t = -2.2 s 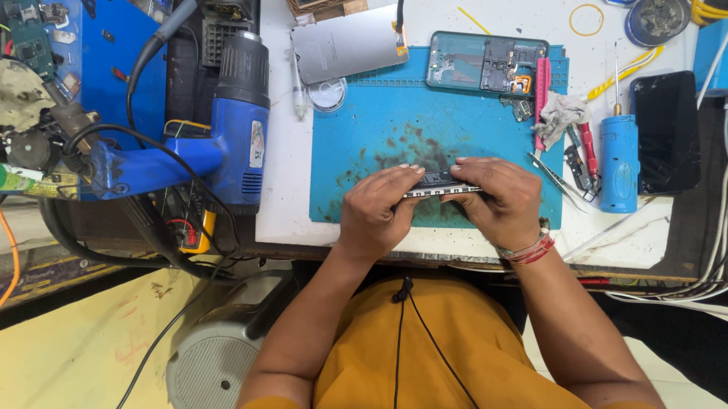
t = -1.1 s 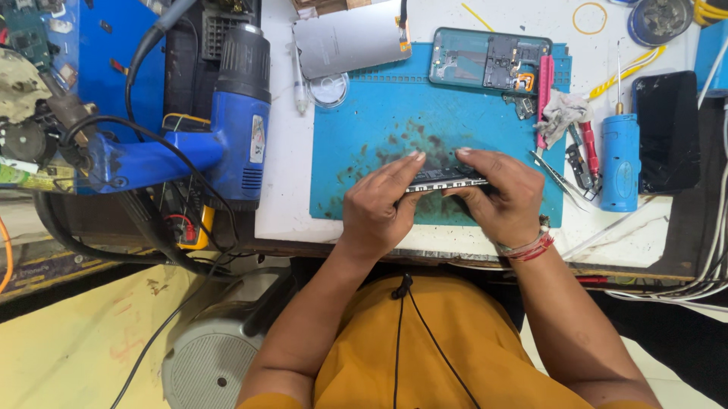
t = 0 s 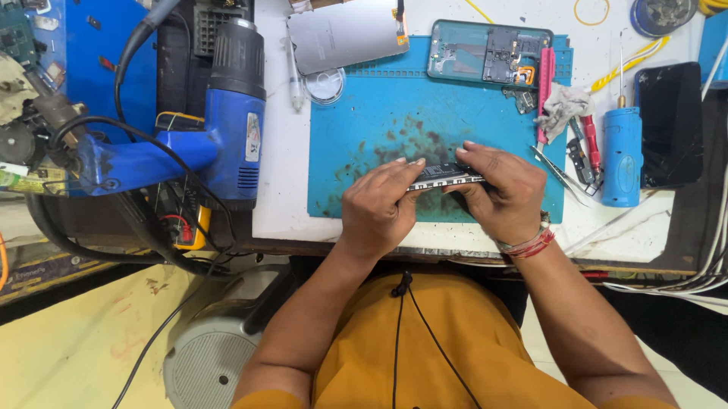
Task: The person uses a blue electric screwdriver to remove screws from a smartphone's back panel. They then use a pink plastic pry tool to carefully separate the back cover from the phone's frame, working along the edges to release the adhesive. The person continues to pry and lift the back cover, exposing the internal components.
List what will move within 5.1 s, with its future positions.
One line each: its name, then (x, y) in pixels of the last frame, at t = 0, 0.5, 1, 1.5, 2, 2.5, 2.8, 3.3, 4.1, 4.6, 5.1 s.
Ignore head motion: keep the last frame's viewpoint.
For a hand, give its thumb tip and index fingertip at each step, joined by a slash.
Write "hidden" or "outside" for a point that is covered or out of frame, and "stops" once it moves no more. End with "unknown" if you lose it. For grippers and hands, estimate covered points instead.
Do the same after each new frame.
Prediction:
black and white smartphone frame: (441, 178) (438, 167) (452, 175) (444, 172) (438, 169) (457, 194) (444, 208) (443, 169) (421, 161) (416, 161) (421, 172)
blue electric screwdriver: (621, 156) (621, 156) (621, 156) (621, 156) (621, 156) (621, 156) (621, 156) (621, 156) (621, 156) (558, 167) (588, 214)
left hand: (415, 182)/(422, 159) (412, 172)/(414, 152) (412, 183)/(424, 170) (427, 176)/(451, 185) (422, 170)/(451, 198) (451, 204)/(454, 196) (437, 192)/(439, 173) (408, 153)/(413, 145) (372, 150)/(351, 132) (394, 195)/(363, 153) (408, 205)/(410, 128)
right hand: (444, 182)/(460, 153) (465, 172)/(505, 112) (527, 146)/(493, 161) (475, 184)/(458, 158) (452, 184)/(442, 158) (502, 172)/(484, 150) (471, 185)/(464, 172) (573, 154)/(594, 138) (647, 183)/(654, 178) (541, 177)/(589, 144) (621, 197)/(577, 184)

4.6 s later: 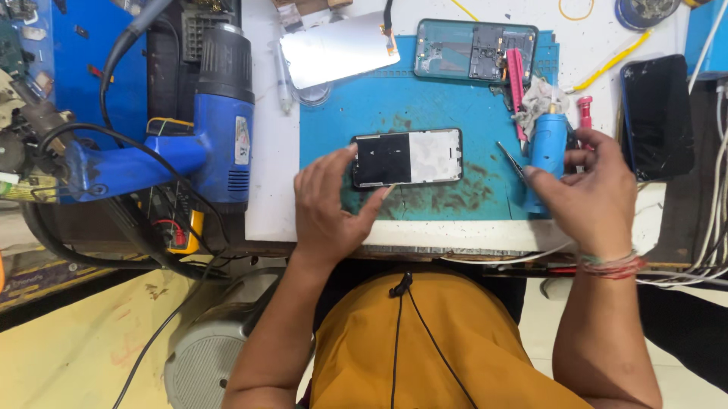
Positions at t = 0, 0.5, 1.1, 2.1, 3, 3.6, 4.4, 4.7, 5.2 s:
black and white smartphone frame: (407, 158) (413, 169) (416, 160) (417, 164) (419, 164) (421, 170) (418, 171) (420, 175) (423, 174)
blue electric screwdriver: (546, 161) (576, 207) (534, 237) (478, 220) (453, 215) (617, 169) (606, 175) stops
pink pry tool: (518, 92) (518, 92) (518, 92) (518, 92) (518, 92) (518, 92) (606, 82) (534, 133) (464, 130)
left hand: (386, 192)/(354, 151) (401, 203)/(401, 125) (419, 201)/(391, 140) (422, 204)/(389, 138) (422, 202)/(390, 136) (416, 204)/(402, 134) (400, 228)/(378, 170) (434, 243)/(389, 179) (429, 240)/(394, 161)
right hand: (535, 172)/(583, 138) (614, 191)/(571, 179) (522, 259)/(541, 223) (470, 237)/(480, 206) (439, 232)/(443, 203) (600, 169)/(622, 156) (579, 87)/(583, 74) (531, 132)/(537, 127) (445, 125)/(442, 111)

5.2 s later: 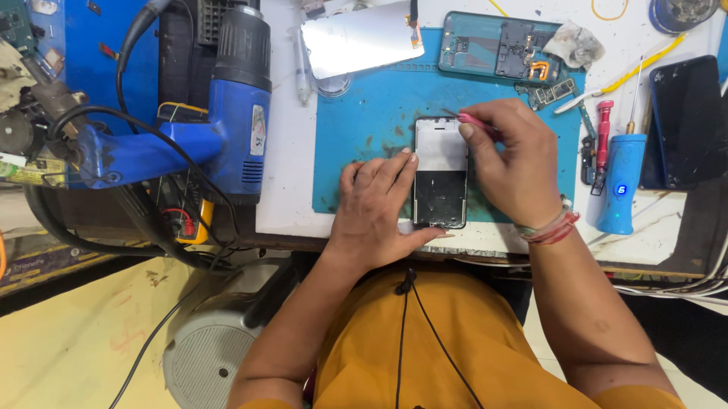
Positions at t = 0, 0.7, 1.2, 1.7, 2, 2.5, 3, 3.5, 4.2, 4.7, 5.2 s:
pink pry tool: (487, 127) hidden hidden hidden hidden (480, 140) (484, 135) (485, 134) (487, 129) (485, 156) (485, 204)
right hand: (468, 122)/(465, 106) (429, 125)/(430, 117) (430, 124)/(433, 117) (428, 122)/(431, 117) (429, 123)/(432, 118) (429, 119)/(430, 115) (427, 125)/(428, 120) (434, 121)/(434, 114) (436, 126)/(430, 114) (442, 166)/(425, 160) (439, 233)/(422, 222)

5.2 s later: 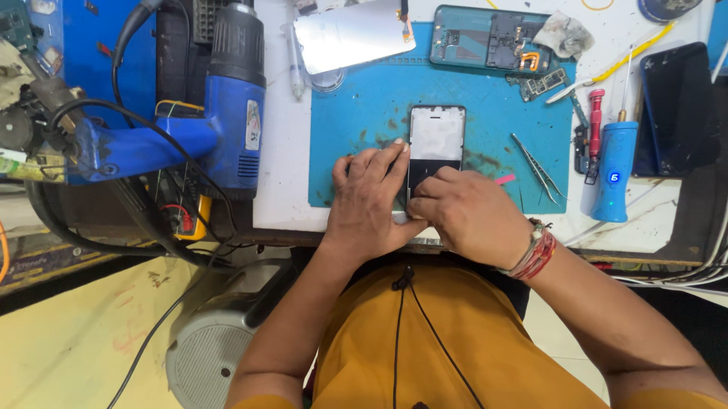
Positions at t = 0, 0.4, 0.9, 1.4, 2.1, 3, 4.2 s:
black and white smartphone frame: (436, 161) (440, 144) stops
pink pry tool: (475, 192) (497, 120) (483, 105) (488, 137) (488, 107) (445, 176) (492, 100)
left hand: (427, 222)/(401, 151) (439, 212)/(408, 135) (439, 210)/(410, 137) (437, 209)/(409, 140) (438, 207)/(413, 136) (408, 184)/(405, 165) (440, 205)/(411, 137)
right hand: (431, 223)/(414, 212) (453, 108)/(451, 104) (440, 90)/(435, 84) (442, 153)/(422, 144) (439, 91)/(436, 86) (424, 178)/(430, 164) (446, 111)/(430, 107)

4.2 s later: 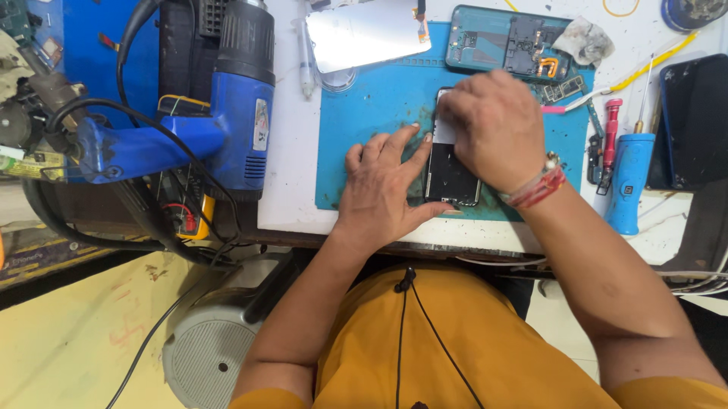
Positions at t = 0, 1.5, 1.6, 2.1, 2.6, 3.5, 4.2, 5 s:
black and white smartphone frame: (458, 147) (458, 147) (456, 154) (461, 152) (461, 152) (465, 128) (440, 142) (442, 141)
pink pry tool: (512, 109) (498, 186) (505, 184) (471, 234) (529, 208) (546, 198) (537, 148) (504, 187)
left hand: (452, 214)/(424, 142) (438, 216)/(423, 141) (442, 218)/(423, 145) (444, 219)/(423, 220) (459, 173)/(469, 72) (437, 141)/(438, 120) (414, 167)/(412, 144) (419, 167)/(418, 144)
right hand: (463, 118)/(447, 113) (449, 214)/(435, 204) (459, 199)/(446, 190) (444, 230)/(454, 215) (512, 198)/(510, 170) (545, 190)/(541, 163) (494, 131)/(491, 123) (463, 171)/(457, 160)

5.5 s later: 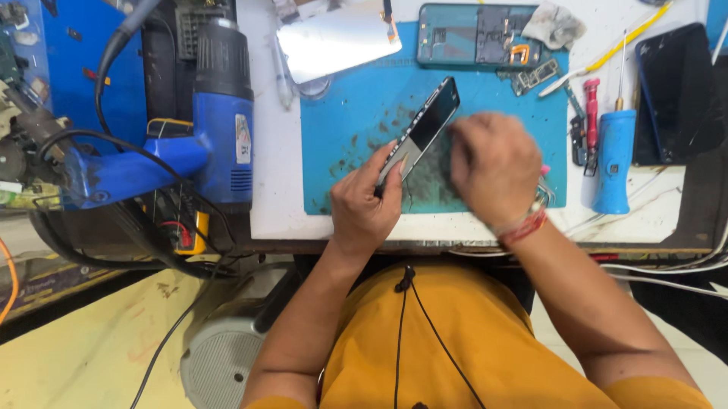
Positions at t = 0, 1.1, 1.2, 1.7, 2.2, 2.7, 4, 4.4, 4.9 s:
pink pry tool: (500, 151) (502, 127) (494, 126) (491, 125) (494, 132) (497, 147) (461, 198) (488, 168) (472, 184)
right hand: (454, 146)/(449, 133) (469, 112)/(469, 108) (466, 112)/(466, 109) (465, 112)/(467, 109) (461, 122)/(458, 114) (453, 130)/(451, 124) (415, 196)/(414, 182) (437, 157)/(434, 148) (424, 178)/(423, 166)

